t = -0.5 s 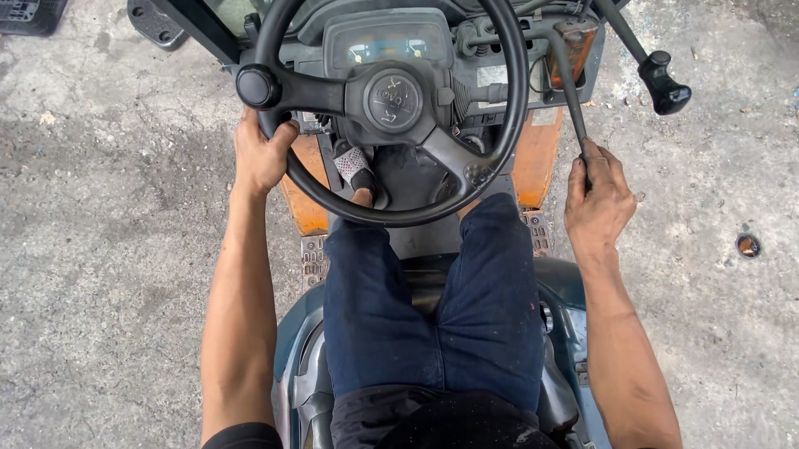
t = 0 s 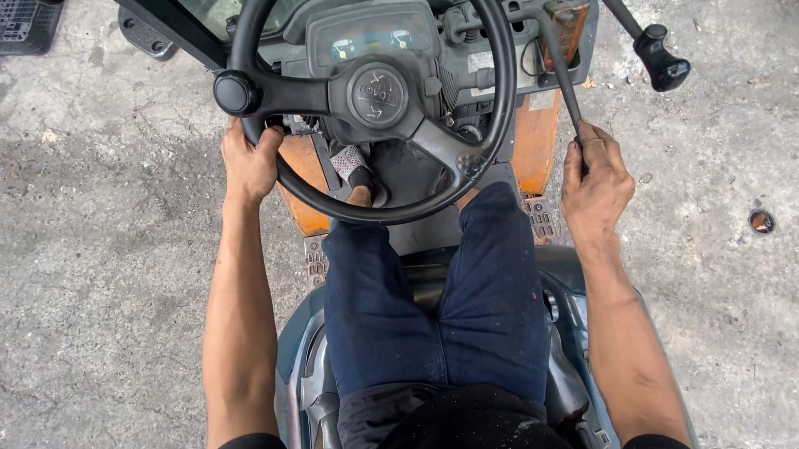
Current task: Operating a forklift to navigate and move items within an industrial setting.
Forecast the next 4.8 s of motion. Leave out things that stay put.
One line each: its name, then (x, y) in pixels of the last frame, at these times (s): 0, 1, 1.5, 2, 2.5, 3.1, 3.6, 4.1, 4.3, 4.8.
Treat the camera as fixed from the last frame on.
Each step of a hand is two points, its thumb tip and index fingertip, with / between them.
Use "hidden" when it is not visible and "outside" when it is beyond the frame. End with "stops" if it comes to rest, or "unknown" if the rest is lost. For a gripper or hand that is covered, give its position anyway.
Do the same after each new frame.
black steering wheel with spinner knob: (377, 96) (376, 99) (377, 92) (374, 94) (367, 94) (358, 92) stops
long dark control lever: (567, 90) (572, 74) (566, 83) (567, 76) (591, 28) outside hidden hidden hidden hidden
left hand: (274, 131)/(268, 122) (274, 131)/(271, 137) (273, 131)/(265, 123) (273, 131)/(269, 129) (269, 128)/(266, 141) (270, 122)/(277, 137) (269, 124)/(272, 127) (269, 124)/(272, 126) (268, 125)/(272, 128) (265, 125)/(270, 136)
right hand: (574, 146)/(583, 124) (583, 120)/(586, 101) (578, 138)/(580, 119) (578, 131)/(583, 110) (589, 68)/(596, 57) (590, 7)/outside outside outside outside outside/(571, 3)

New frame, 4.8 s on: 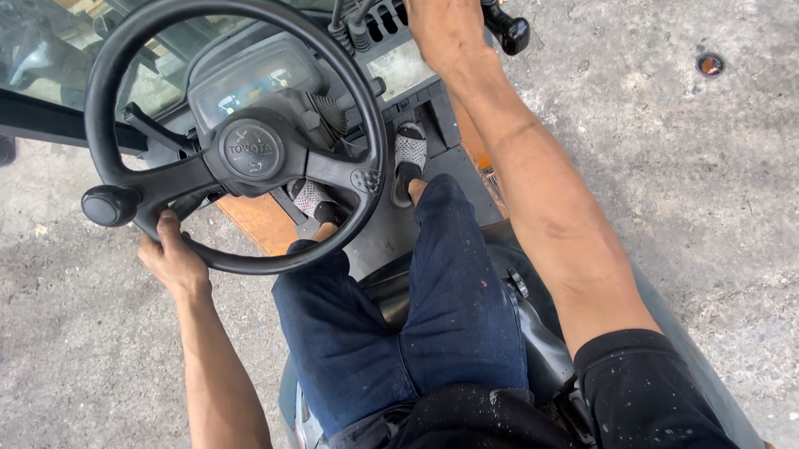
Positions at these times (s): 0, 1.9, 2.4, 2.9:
black steering wheel with spinner knob: (250, 148) (260, 145) (232, 153) (267, 150)
left hand: (165, 213)/(180, 219) (92, 108)/(101, 126) (324, 255)/(321, 228) (342, 27)/(341, 26)
right hand: outside/(416, 2) outside/(399, 1) unknown

